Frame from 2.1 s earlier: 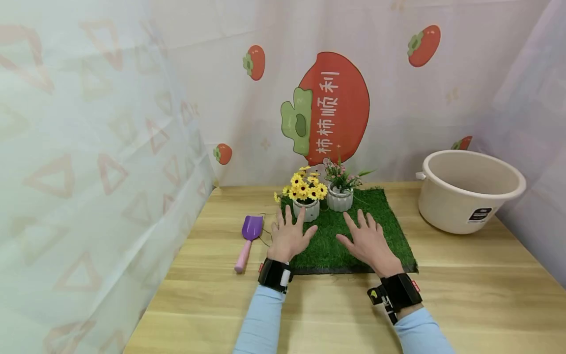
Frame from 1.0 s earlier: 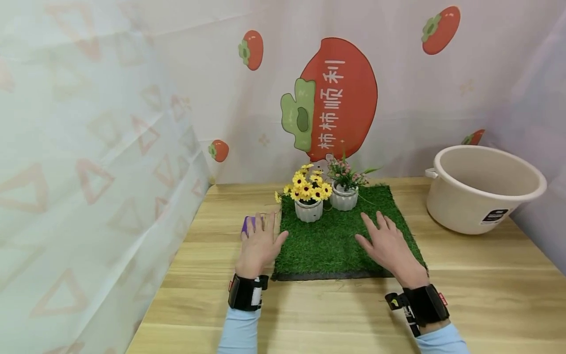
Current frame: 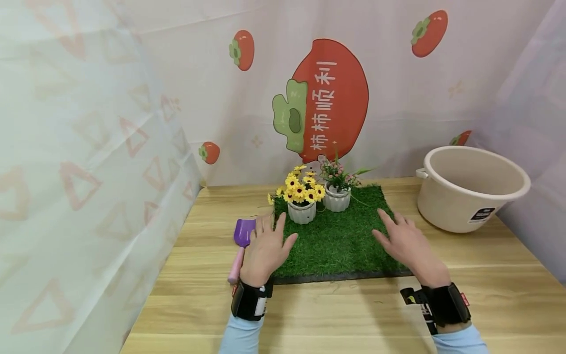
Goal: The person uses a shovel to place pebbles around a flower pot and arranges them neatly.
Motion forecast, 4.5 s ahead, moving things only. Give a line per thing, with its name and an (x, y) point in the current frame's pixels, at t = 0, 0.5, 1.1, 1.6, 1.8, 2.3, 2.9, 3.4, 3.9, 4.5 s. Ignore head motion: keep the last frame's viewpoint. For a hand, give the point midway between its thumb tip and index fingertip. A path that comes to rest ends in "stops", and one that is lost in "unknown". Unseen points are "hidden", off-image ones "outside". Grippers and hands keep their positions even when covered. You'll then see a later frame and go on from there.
left hand: (286, 225) (312, 220) (344, 214) (367, 208) (372, 206) (388, 197) (405, 198) (414, 187) (424, 187) (428, 189)
right hand: (375, 222) (391, 216) (401, 212) (412, 208) (418, 204) (422, 197) (436, 188) (454, 177) (469, 170) (486, 161)

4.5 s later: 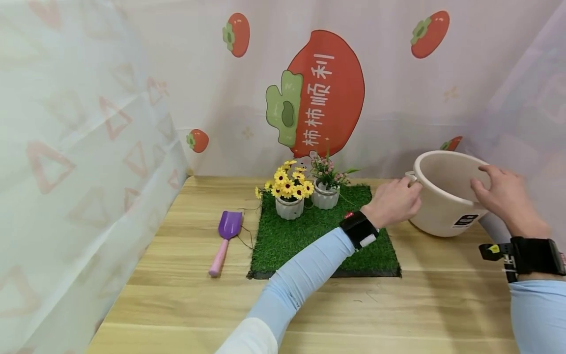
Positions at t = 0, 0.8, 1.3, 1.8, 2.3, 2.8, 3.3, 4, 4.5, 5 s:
right hand: (476, 170) (501, 167) (506, 167) (508, 177) (504, 184) (505, 184) (505, 182) stops

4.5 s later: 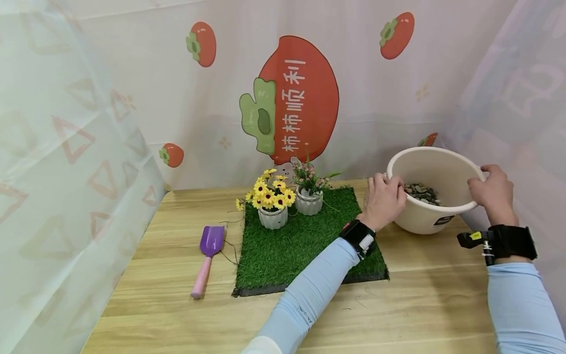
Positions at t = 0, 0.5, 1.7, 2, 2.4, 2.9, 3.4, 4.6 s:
cream plastic bucket: (433, 190) (432, 190) (428, 190) (428, 190) (426, 190) (421, 190) (422, 190) (420, 197)
left hand: (398, 188) (396, 186) (384, 185) (385, 185) (382, 188) (379, 188) (378, 188) (375, 198)
right hand: (480, 171) (480, 171) (476, 169) (476, 170) (473, 169) (467, 165) (465, 162) (465, 160)

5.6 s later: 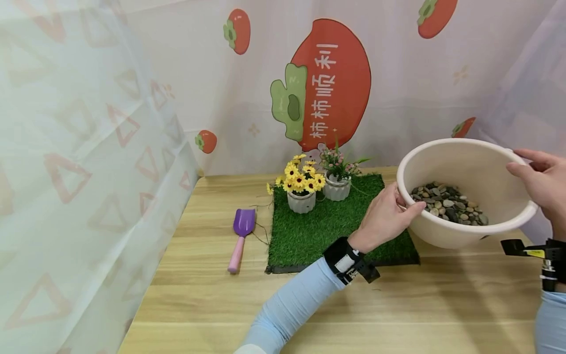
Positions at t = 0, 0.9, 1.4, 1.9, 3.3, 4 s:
cream plastic bucket: (466, 192) (469, 216) (457, 222) (452, 231) (439, 236) (444, 232)
left hand: (415, 196) (406, 226) (399, 240) (390, 243) (379, 243) (381, 248)
right hand: (510, 153) (499, 166) (485, 172) (477, 184) (461, 193) (471, 180)

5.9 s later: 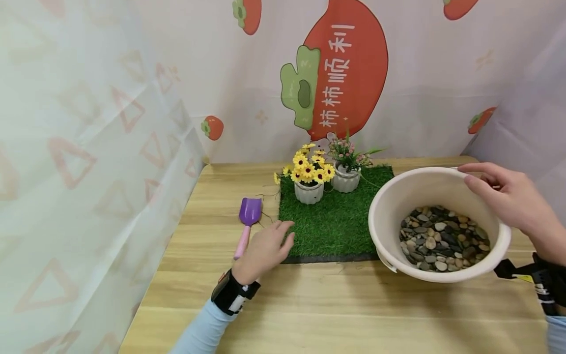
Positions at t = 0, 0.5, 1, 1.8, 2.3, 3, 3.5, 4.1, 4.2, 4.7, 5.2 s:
cream plastic bucket: (440, 224) (442, 225) (445, 227) (449, 230) stops
purple shovel with pink handle: (249, 223) (249, 223) (250, 222) (252, 223) (251, 224) (255, 224) (267, 221) (293, 220) (295, 220) (311, 218) (332, 216)
left hand: (290, 229) (256, 226) (248, 233) (244, 233) (240, 233) (241, 233) (252, 227) (273, 227) (276, 227) (291, 226) (310, 227)
right hand: (463, 174) (466, 176) (468, 177) (476, 180) stops

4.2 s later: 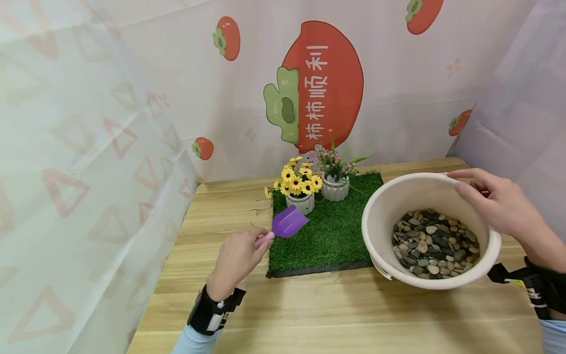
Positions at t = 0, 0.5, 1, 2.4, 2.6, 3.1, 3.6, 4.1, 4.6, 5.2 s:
purple shovel with pink handle: (279, 230) (292, 227) (310, 224) (365, 237) (370, 239) (386, 243) (395, 241) (403, 243) (408, 245) (413, 250)
left hand: (267, 239) (280, 237) (297, 236) (348, 242) (355, 243) (371, 244) (378, 241) (384, 245) (394, 252) (390, 256)

